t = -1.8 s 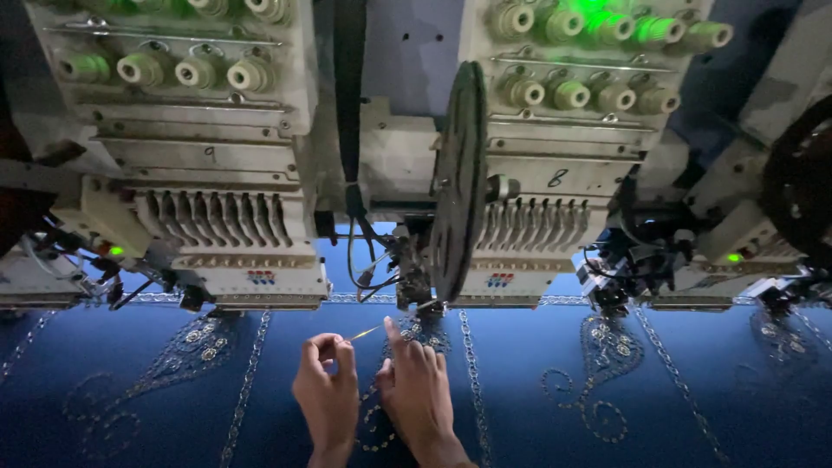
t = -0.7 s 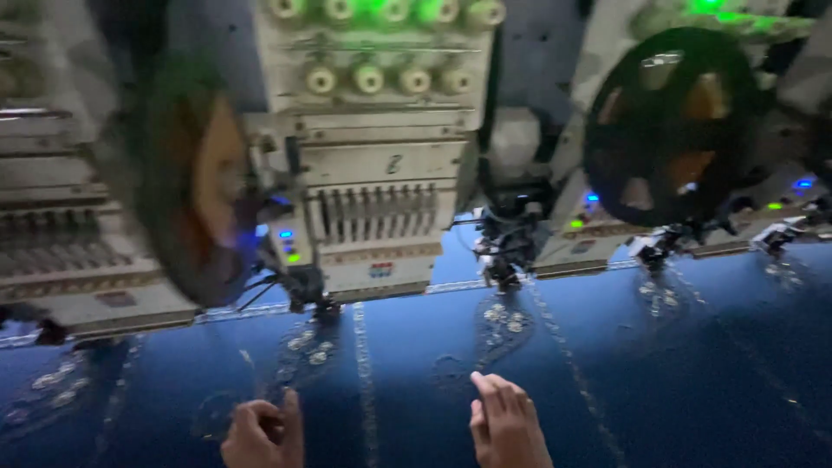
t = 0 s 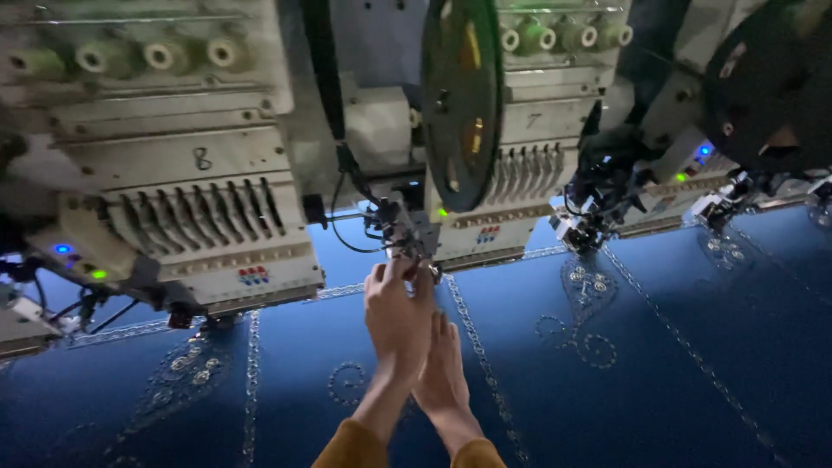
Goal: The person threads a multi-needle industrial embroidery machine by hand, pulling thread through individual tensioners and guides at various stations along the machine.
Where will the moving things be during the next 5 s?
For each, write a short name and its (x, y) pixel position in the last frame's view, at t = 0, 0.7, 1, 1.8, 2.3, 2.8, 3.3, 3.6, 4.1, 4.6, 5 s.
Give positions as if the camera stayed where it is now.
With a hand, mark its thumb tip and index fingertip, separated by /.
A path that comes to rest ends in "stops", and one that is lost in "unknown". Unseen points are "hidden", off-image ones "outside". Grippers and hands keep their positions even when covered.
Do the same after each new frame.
gold sequin strand: (411, 266) (379, 312) (361, 306) hidden hidden hidden hidden hidden hidden hidden hidden
long gold sequin strand: hidden hidden hidden hidden hidden (381, 288) (309, 330) (329, 327) (310, 319) (289, 320) (269, 365)
left hand: (423, 270)/(420, 269) (365, 308)/(364, 317) (347, 302)/(347, 312) (282, 441)/(265, 404) (265, 435)/(263, 422) (371, 291)/(369, 292) (305, 330)/(307, 327) (292, 321)/(297, 322) (293, 320)/(297, 321) (295, 316)/(299, 313) (129, 412)/(136, 398)
right hand: (404, 342)/(414, 304) (391, 332)/(393, 295) (384, 330)/(389, 298) (293, 435)/(308, 390) (304, 447)/(311, 396) (410, 378)/(414, 337) (366, 349)/(368, 311) (366, 319)/(362, 287) (358, 313)/(353, 332) (380, 333)/(358, 324) (290, 414)/(257, 416)

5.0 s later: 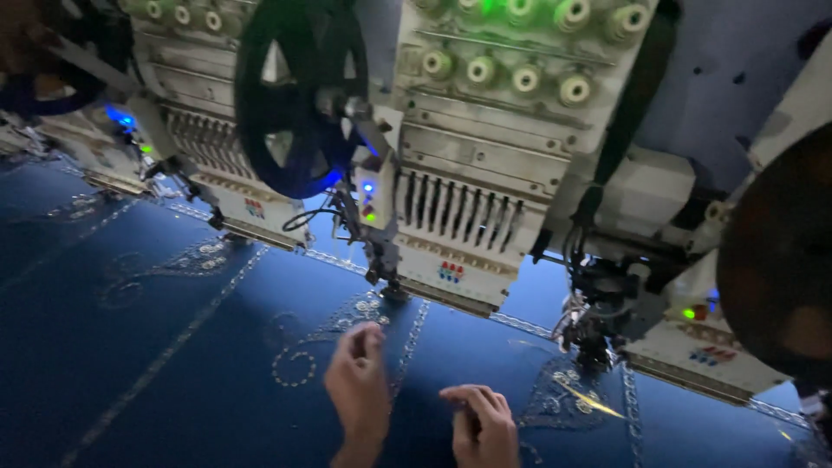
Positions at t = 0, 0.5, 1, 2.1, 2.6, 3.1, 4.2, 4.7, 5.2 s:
left hand: (373, 334)/(377, 325) (354, 285)/(356, 286) (355, 300)/(356, 303) (353, 320)/(322, 301) (400, 387)/(364, 348) outside/(495, 418) unknown
right hand: (468, 413)/(443, 396) (350, 367)/(360, 330) (371, 338)/(379, 300) (352, 381)/(358, 344) (421, 419)/(442, 375) outside/(565, 456) unknown

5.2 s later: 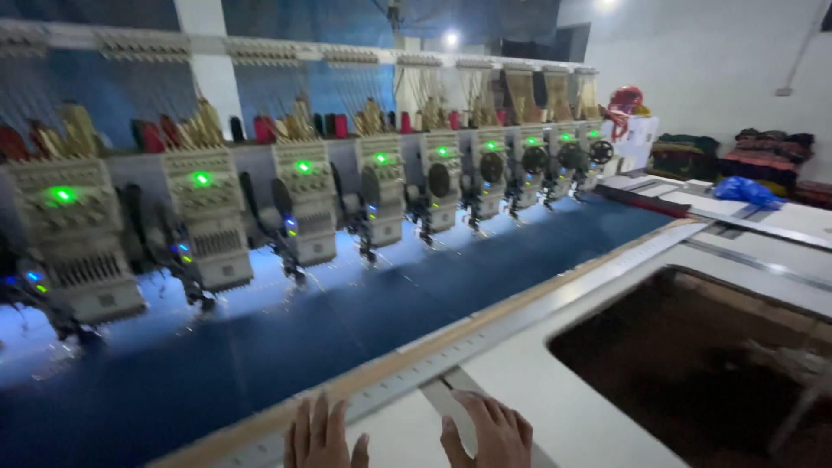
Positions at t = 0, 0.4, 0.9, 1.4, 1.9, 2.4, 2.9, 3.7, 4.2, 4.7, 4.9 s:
left hand: (366, 427)/(344, 401) (356, 435)/(335, 404) (372, 444)/(352, 411) outside/(366, 461) (445, 431)/(421, 405) (423, 355)/(403, 343) (399, 286)/(385, 279) (370, 233)/(368, 228) (369, 240)/(369, 239) (372, 237)/(365, 238) (374, 239)/(372, 240)
right hand: (450, 412)/(448, 394) (448, 452)/(451, 430) (444, 457)/(453, 431) outside (520, 418)/(517, 402) (476, 330)/(475, 322) (434, 280)/(433, 272) (393, 248)/(395, 240) (383, 236)/(385, 227) (406, 297)/(403, 297) (397, 289)/(392, 285)

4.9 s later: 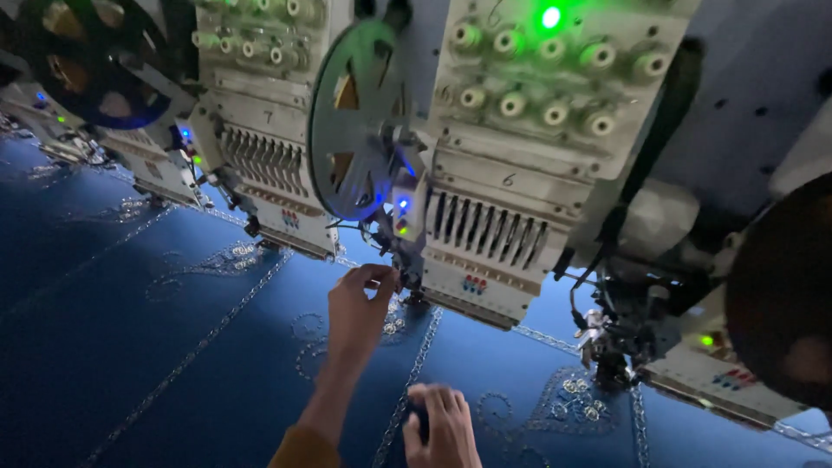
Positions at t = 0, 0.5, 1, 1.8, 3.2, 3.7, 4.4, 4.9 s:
gold sequin strand: (387, 279) (349, 299) (329, 288) hidden hidden hidden hidden hidden
thin embroidery thread: hidden hidden hidden hidden hidden (544, 364) (552, 397) (562, 400)
left hand: (390, 275)/(393, 272) (337, 289)/(337, 288) (322, 280)/(323, 281) (371, 373)/(342, 340) (484, 433)/(481, 427) (496, 421)/(492, 414) (559, 371)/(570, 375) (540, 400)/(552, 413)
right hand: (415, 418)/(410, 395) (365, 347)/(383, 307) (361, 326)/(370, 294) (412, 416)/(430, 380) (525, 438)/(527, 422) (546, 370)/(545, 368) (562, 411)/(553, 409) (574, 416)/(573, 397)

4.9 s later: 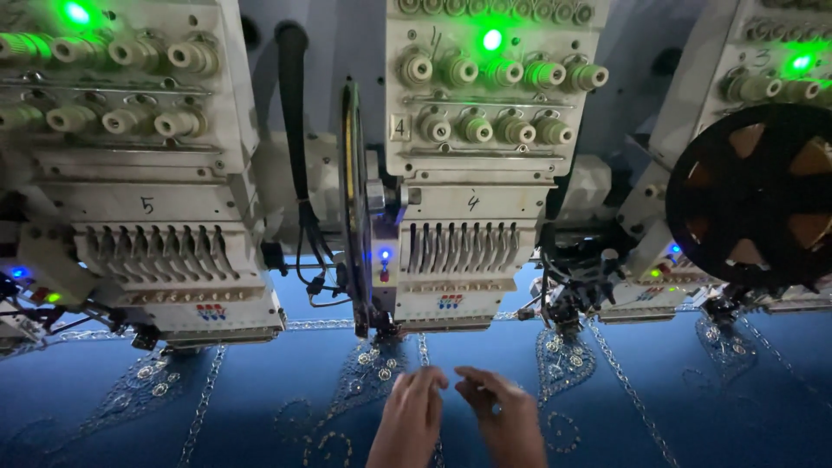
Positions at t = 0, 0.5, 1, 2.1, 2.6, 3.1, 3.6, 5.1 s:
thin embroidery thread: (450, 377) (453, 374) (471, 319) (475, 297) (481, 255) (482, 252) (478, 257) (472, 340)
left hand: (430, 388)/(444, 394) (442, 345)/(431, 330) (473, 315)/(471, 314) (463, 284)/(466, 301) (463, 272)/(461, 255) (464, 265)/(466, 244) (467, 266)/(466, 245) (476, 312)/(482, 310)
right hand: (463, 387)/(458, 369) (482, 407)/(467, 395) (494, 410)/(496, 353) (489, 294)/(478, 298) (504, 264)/(494, 262) (502, 266)/(494, 256) (495, 269)/(488, 261) (479, 379)/(467, 377)

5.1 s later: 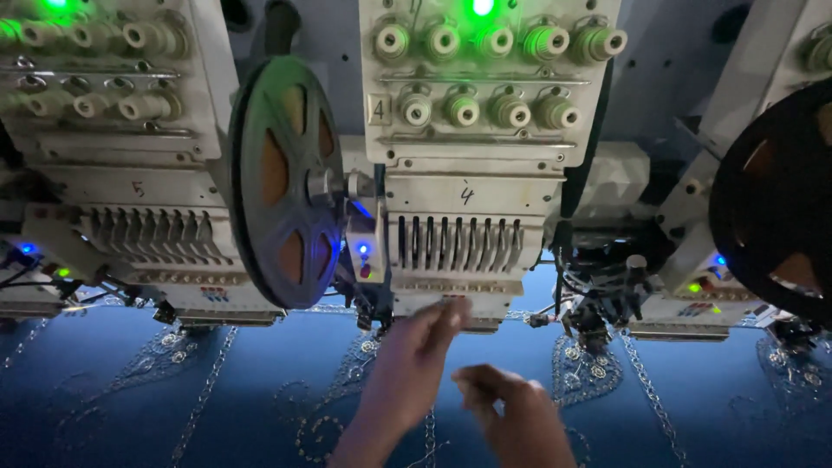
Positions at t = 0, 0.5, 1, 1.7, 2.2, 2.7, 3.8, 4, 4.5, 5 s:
thin embroidery thread: (460, 341) (437, 350) (452, 327) (453, 297) (449, 295) (446, 298) (443, 298) (447, 344) (443, 387) (440, 379)
left hand: (456, 312)/(471, 309) (469, 385)/(465, 388) (436, 322)/(433, 343) (438, 298)/(446, 286) (440, 293)/(443, 282) (437, 297)/(445, 280) (450, 304)/(450, 298) (439, 360)/(450, 375) (434, 368)/(442, 373) (451, 398)/(448, 405)
right hand: (468, 383)/(457, 379) (452, 425)/(443, 335) (469, 328)/(457, 332) (459, 298)/(457, 284) (456, 302)/(460, 287) (453, 305)/(457, 292) (451, 312)/(453, 289) (472, 339)/(470, 324) (462, 435)/(453, 427) (432, 452)/(439, 353)

